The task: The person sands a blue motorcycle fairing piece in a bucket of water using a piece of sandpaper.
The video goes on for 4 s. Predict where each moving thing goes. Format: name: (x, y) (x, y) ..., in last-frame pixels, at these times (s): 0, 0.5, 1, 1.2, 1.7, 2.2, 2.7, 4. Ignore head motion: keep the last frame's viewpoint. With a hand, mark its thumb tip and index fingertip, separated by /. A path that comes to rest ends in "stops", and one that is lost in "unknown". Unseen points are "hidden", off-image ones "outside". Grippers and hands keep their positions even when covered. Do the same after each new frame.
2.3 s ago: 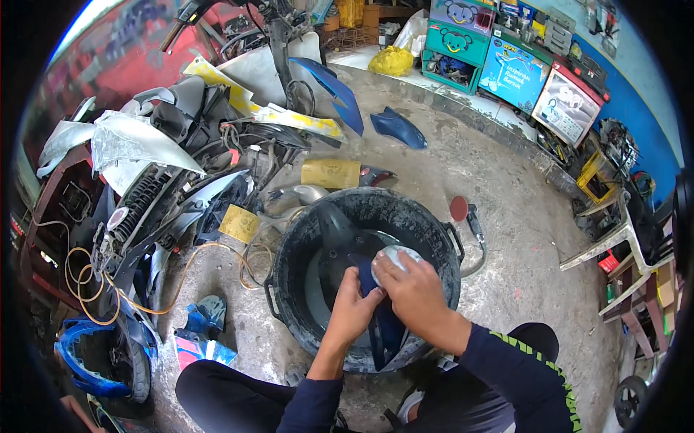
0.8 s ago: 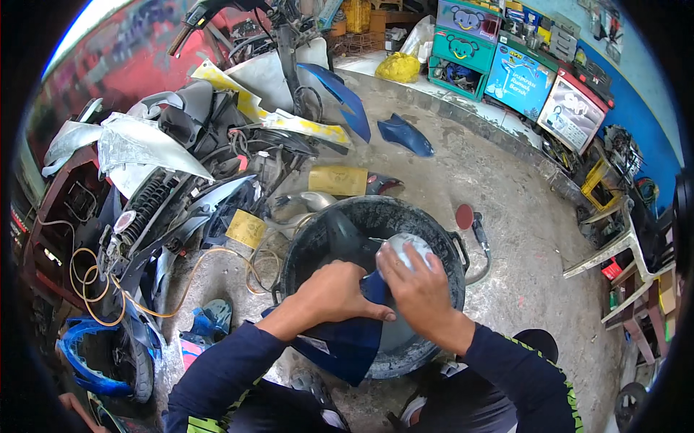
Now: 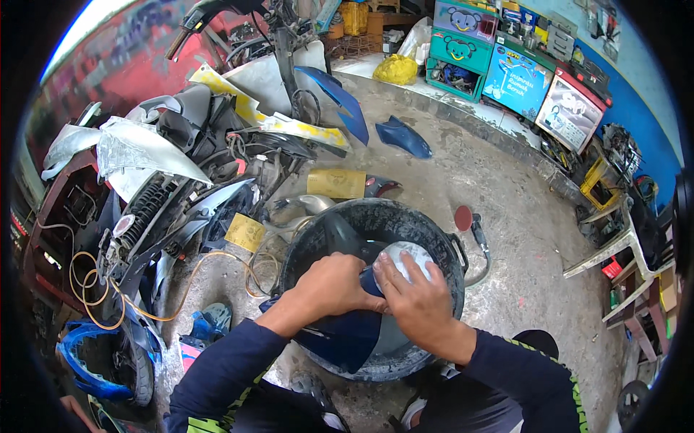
round sandpaper pad: (403, 263) (406, 258) (407, 248) (407, 250) (401, 254) (403, 253) (410, 254) (398, 256)
right hand: (387, 292)/(382, 260) (393, 288)/(383, 259) (412, 276)/(394, 244) (396, 280)/(384, 249) (389, 285)/(379, 253) (393, 286)/(381, 255) (398, 287)/(385, 256) (401, 290)/(382, 258)

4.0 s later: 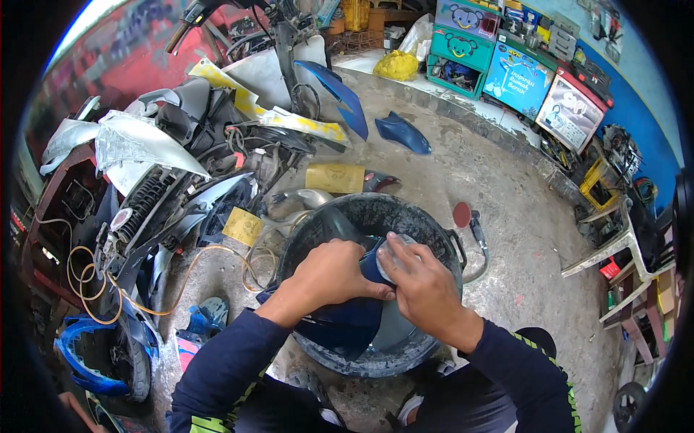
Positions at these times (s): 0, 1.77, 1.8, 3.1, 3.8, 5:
right hand: (399, 286)/(380, 253) (389, 277)/(381, 248) (389, 281)/(380, 252) (394, 261)/(388, 232) (391, 264)/(385, 237) (390, 272)/(385, 242)

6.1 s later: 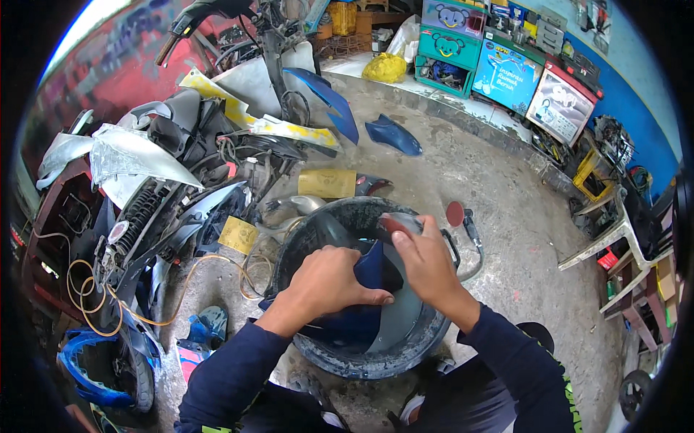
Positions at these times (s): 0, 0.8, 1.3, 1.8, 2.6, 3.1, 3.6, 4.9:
dark blue motorcycle fairing piece: (349, 316) (353, 303) (359, 285) (359, 286) (339, 273) (344, 271) (345, 275) (353, 281)
round sandpaper pad: (400, 225) (384, 251) (368, 264) (345, 315) (342, 319) (342, 316) (338, 318) (344, 308)
left hand: (388, 304)/(348, 278) (374, 275)/(354, 272) (349, 271)/(371, 264) (324, 280)/(348, 287) (298, 271)/(329, 258) (312, 268)/(334, 258) (319, 266)/(324, 255) (326, 270)/(328, 268)
right hand: (398, 240)/(389, 224) (380, 270)/(374, 242) (379, 283)/(361, 261) (363, 327)/(331, 314) (342, 338)/(329, 309) (344, 335)/(333, 309) (340, 337)/(329, 312) (343, 329)/(332, 304)

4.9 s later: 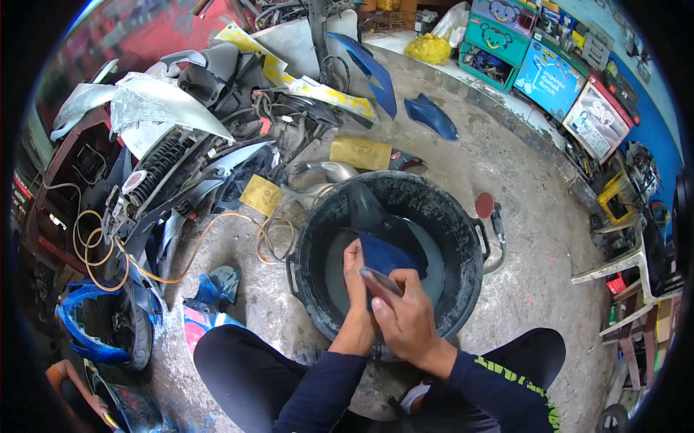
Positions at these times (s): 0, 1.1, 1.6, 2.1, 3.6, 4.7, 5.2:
round sandpaper pad: (381, 285) (379, 310) (376, 310) (379, 303) (381, 291) (379, 297) (380, 299)
right hand: (377, 307)/(369, 279) (380, 323)/(368, 295) (375, 329)/(364, 302) (379, 320)/(369, 294) (380, 308)/(372, 284) (381, 312)/(370, 285) (380, 318)/(368, 290)

